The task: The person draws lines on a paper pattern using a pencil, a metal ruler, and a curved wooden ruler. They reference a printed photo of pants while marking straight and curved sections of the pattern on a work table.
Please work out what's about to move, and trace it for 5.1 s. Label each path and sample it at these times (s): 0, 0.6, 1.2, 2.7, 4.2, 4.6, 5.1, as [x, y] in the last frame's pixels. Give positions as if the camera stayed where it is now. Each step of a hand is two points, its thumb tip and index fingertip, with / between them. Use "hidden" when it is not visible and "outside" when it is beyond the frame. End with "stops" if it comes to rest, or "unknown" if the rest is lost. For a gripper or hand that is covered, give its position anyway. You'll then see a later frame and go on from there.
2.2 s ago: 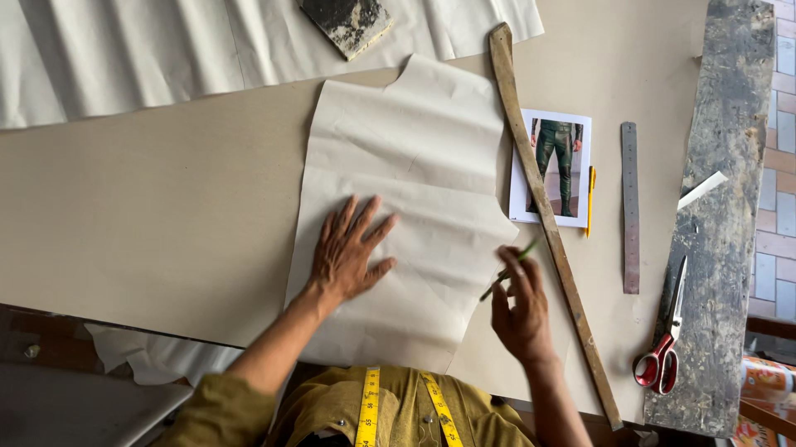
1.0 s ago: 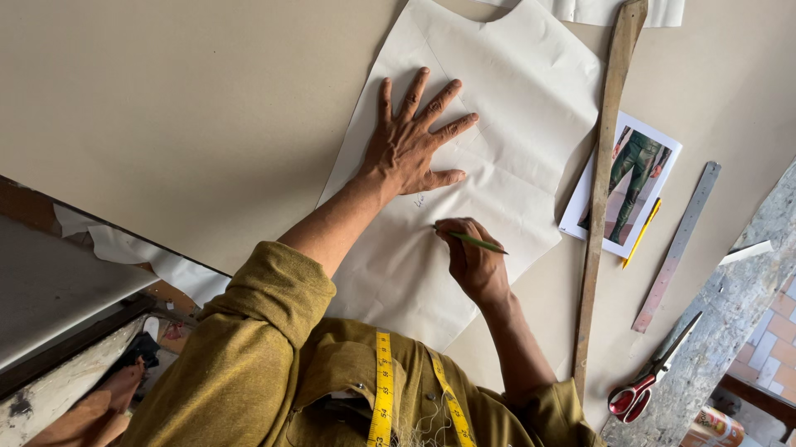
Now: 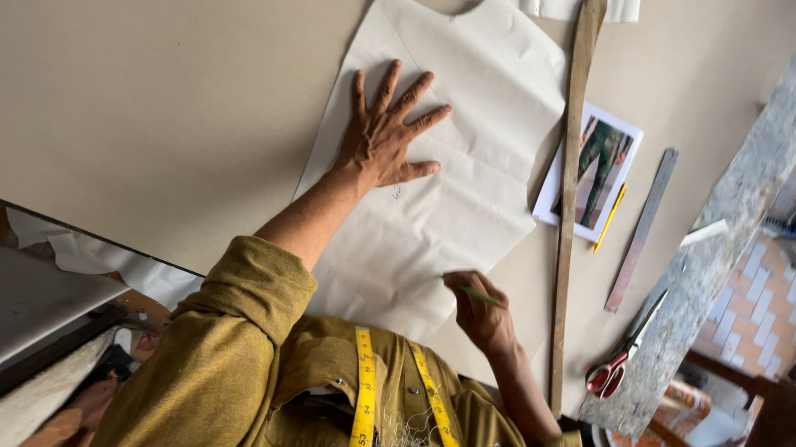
green pencil: [478, 294] [499, 315] [443, 199] [375, 121] [424, 260] [594, 264] [547, 306]
curved wooden ruler: [568, 205] [568, 205] [568, 205] [568, 205] [568, 205] [575, 193] [553, 214]
left hand: [440, 169]/[446, 105] [446, 159]/[451, 98] [420, 109]/[437, 69] [393, 91]/[415, 58] [395, 77]/[413, 50] [448, 266]/[478, 247] [332, 88]/[319, 22]
right hand: [448, 276]/[449, 273] [471, 294]/[469, 291] [416, 187]/[416, 180] [343, 117]/[336, 113] [403, 259]/[397, 260] [563, 293]/[591, 282] [532, 313]/[550, 307]

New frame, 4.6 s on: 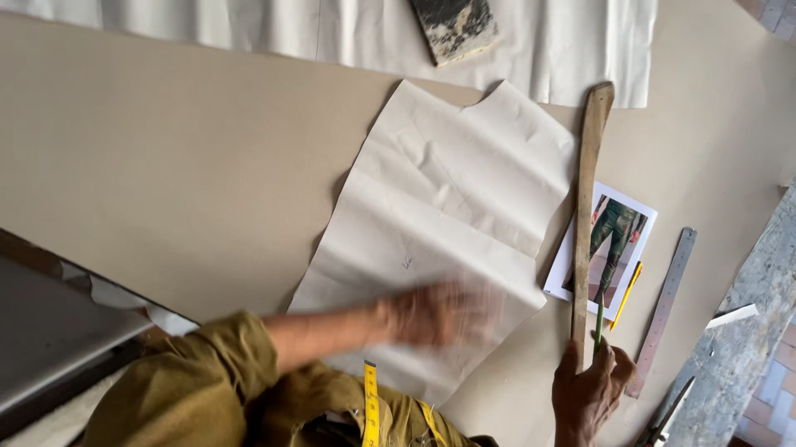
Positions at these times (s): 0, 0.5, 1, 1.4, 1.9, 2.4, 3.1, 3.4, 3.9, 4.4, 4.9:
green pencil: [599, 323] [555, 360] [452, 355] [454, 352] [465, 350] [467, 359] [463, 364] [467, 366] [456, 363] [463, 356] [470, 355]
curved wooden ruler: [582, 255] [561, 272] [424, 278] [420, 276] [424, 287] [422, 293] [425, 299] [431, 308] [419, 292] [425, 293] [428, 290]
left hand: [462, 312]/[491, 296] [377, 150]/[372, 100] [389, 217]/[372, 169] [404, 227]/[382, 168] [412, 229]/[384, 165] [410, 232]/[383, 170] [412, 236]/[382, 166] [410, 242]/[381, 168] [410, 238]/[374, 165] [419, 258]/[388, 167] [422, 258]/[389, 169]
right hand: [571, 349]/[597, 340] [539, 366]/[558, 362] [465, 364]/[479, 348] [460, 364]/[477, 342] [468, 369]/[489, 350] [473, 372]/[491, 361] [469, 378]/[487, 362] [470, 384]/[489, 366] [463, 381]/[478, 362] [472, 377]/[486, 359] [477, 378]/[494, 359]

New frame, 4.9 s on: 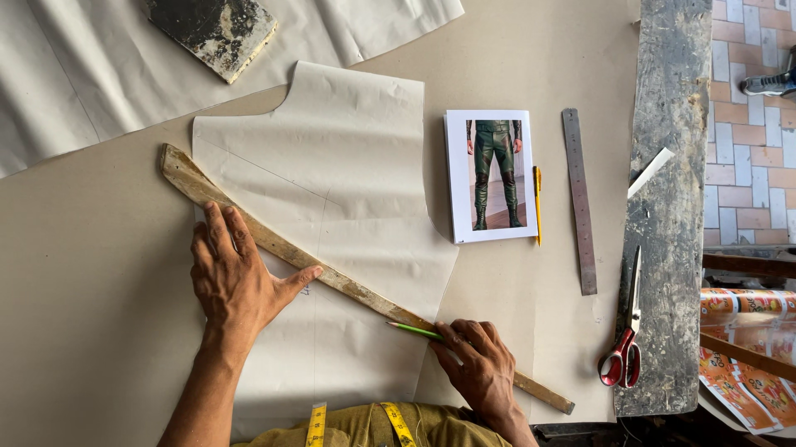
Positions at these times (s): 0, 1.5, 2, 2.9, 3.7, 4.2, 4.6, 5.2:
green pencil: [418, 332] [411, 350] [413, 345] [225, 183] [319, 262] [349, 280] [413, 313] [440, 333]
curved wooden ruler: [356, 291] [362, 310] [364, 308] [330, 300] [339, 300] [354, 300] [345, 284] [352, 290]
right hand: [435, 348]/[440, 323] [429, 363]/[433, 342] [431, 360]/[436, 339] [254, 195]/[243, 185] [344, 267]/[337, 265] [375, 288]/[371, 289] [437, 329]/[432, 325] [461, 356]/[458, 351]

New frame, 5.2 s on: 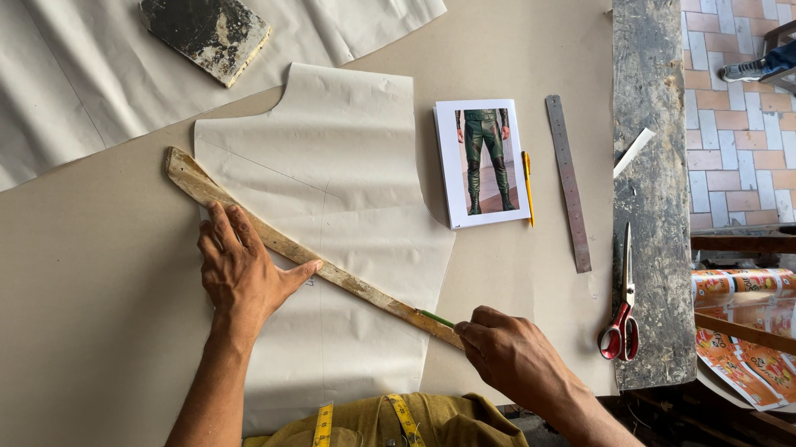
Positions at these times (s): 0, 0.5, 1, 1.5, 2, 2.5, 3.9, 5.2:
green pencil: [440, 320] [476, 301] [478, 308] [478, 315] [584, 225] [589, 203] [434, 333] [431, 363]
curved wooden ruler: [351, 283] [359, 284] [364, 286] [364, 309] [339, 323] [332, 330] [323, 332] [323, 332]
straight metal ruler: [568, 184] [568, 184] [568, 184] [568, 184] [568, 184] [576, 168] [379, 305] [367, 310]
left hand: [317, 269]/[231, 212] [319, 268]/[236, 208] [321, 268]/[255, 202] [321, 278]/[255, 212] [311, 301]/[287, 230] [330, 303]/[311, 249] [314, 284]/[299, 261] [339, 301]/[291, 256]
right hand: [462, 341]/[459, 337] [502, 345]/[476, 325] [461, 350]/[468, 332] [458, 358]/[467, 338] [578, 257]/[586, 240] [578, 225]/[578, 231] [439, 348]/[445, 327] [438, 369]/[435, 346]

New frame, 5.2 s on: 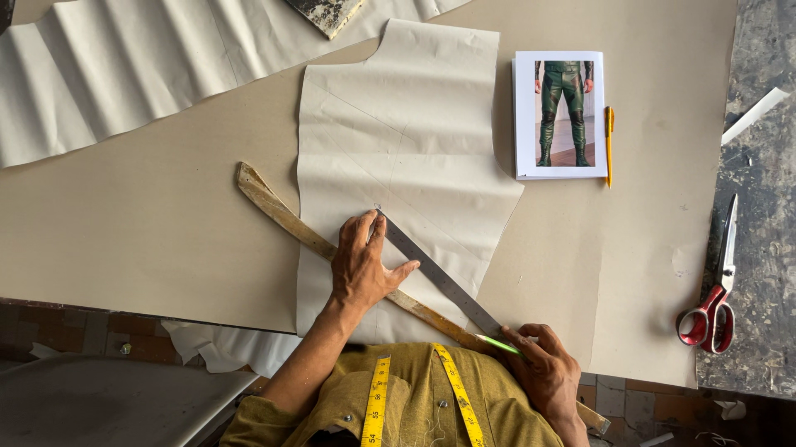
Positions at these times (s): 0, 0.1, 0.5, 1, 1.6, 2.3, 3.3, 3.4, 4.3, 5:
green pencil: [499, 344] [500, 345] [503, 345] [503, 344] [499, 344] [505, 346] [503, 338] [505, 333] [508, 339] [486, 327]
curved wooden ruler: [408, 304] [408, 304] [408, 304] [408, 304] [408, 304] [408, 304] [408, 304] [408, 304] [408, 304] [395, 267]
straight metal ruler: [442, 277] [443, 277] [436, 283] [426, 281] [433, 277] [433, 274] [439, 262] [440, 259] stops
left hand: [416, 266]/[379, 219] [416, 266]/[379, 220] [410, 266]/[374, 224] [405, 265]/[369, 220] [407, 263]/[375, 220] [413, 260]/[379, 218] [426, 265]/[383, 211] [426, 264]/[382, 210] [427, 262]/[386, 210] [426, 247]/[383, 198]

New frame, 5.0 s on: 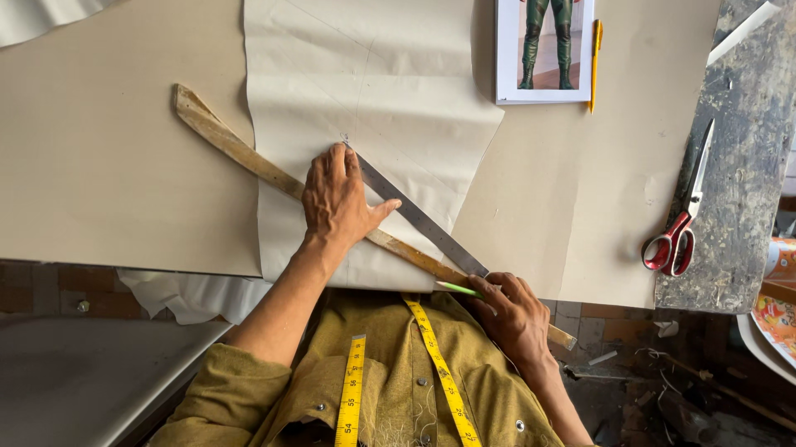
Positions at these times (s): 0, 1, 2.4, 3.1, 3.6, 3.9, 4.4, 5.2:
green pencil: [460, 289] [462, 288] [462, 326] [436, 318] [465, 291] [479, 261] [467, 237] [473, 250]
curved wooden ruler: [363, 230] [382, 234] [406, 265] [380, 254] [410, 180] [453, 148] [413, 132] [412, 141]
straight metal ruler: [417, 216] [422, 227] [413, 232] [412, 229] [238, 61] [143, 122] [165, 131] [157, 133]
left hand: [396, 207]/[347, 153] [399, 208]/[359, 170] [392, 210]/[357, 178] [396, 231]/[396, 205] [235, 70]/[230, 66] [152, 151]/[126, 136] [188, 172]/[181, 169] [180, 176]/[169, 169]
right hand: [473, 301]/[472, 280] [471, 313]/[477, 289] [491, 338]/[485, 320] [457, 326]/[454, 307] [481, 300]/[480, 285] [500, 270]/[499, 249] [478, 244]/[487, 231] [468, 240]/[479, 229]

